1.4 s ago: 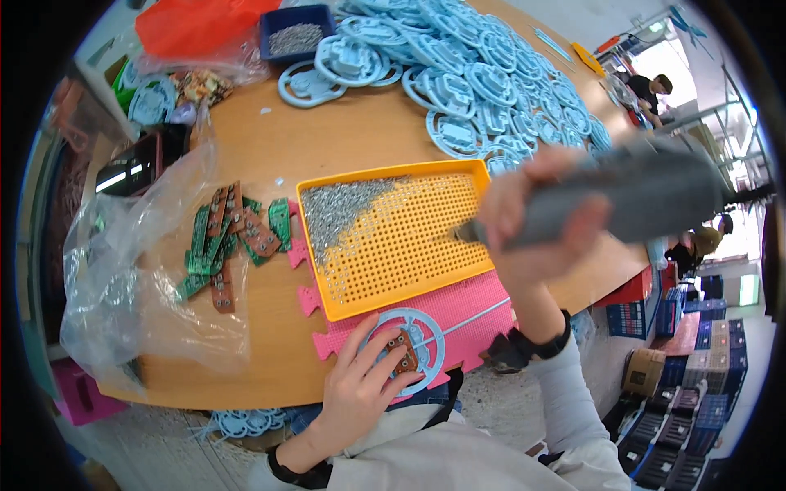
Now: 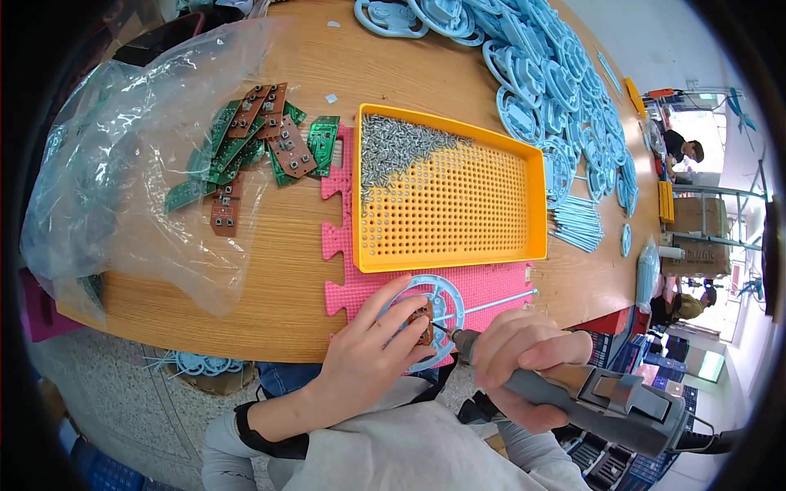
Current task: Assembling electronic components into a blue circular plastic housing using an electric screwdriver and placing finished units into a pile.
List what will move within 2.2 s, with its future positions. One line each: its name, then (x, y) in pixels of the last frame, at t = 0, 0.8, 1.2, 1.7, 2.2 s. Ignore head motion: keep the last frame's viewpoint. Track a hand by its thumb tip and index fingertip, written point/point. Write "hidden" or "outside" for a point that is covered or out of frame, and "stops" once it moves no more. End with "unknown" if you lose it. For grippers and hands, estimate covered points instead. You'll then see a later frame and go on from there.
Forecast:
gray electric screwdriver: (577, 393) (639, 184) (615, 140) (652, 203) (580, 420)
left hand: (424, 352)/(422, 322) (418, 351)/(417, 325) (417, 351)/(417, 325) (418, 340)/(422, 322) (418, 336)/(419, 323)
right hand: (554, 438)/(536, 356) (645, 180)/(592, 129) (605, 126)/(563, 104) (680, 211)/(630, 140) (561, 474)/(536, 405)

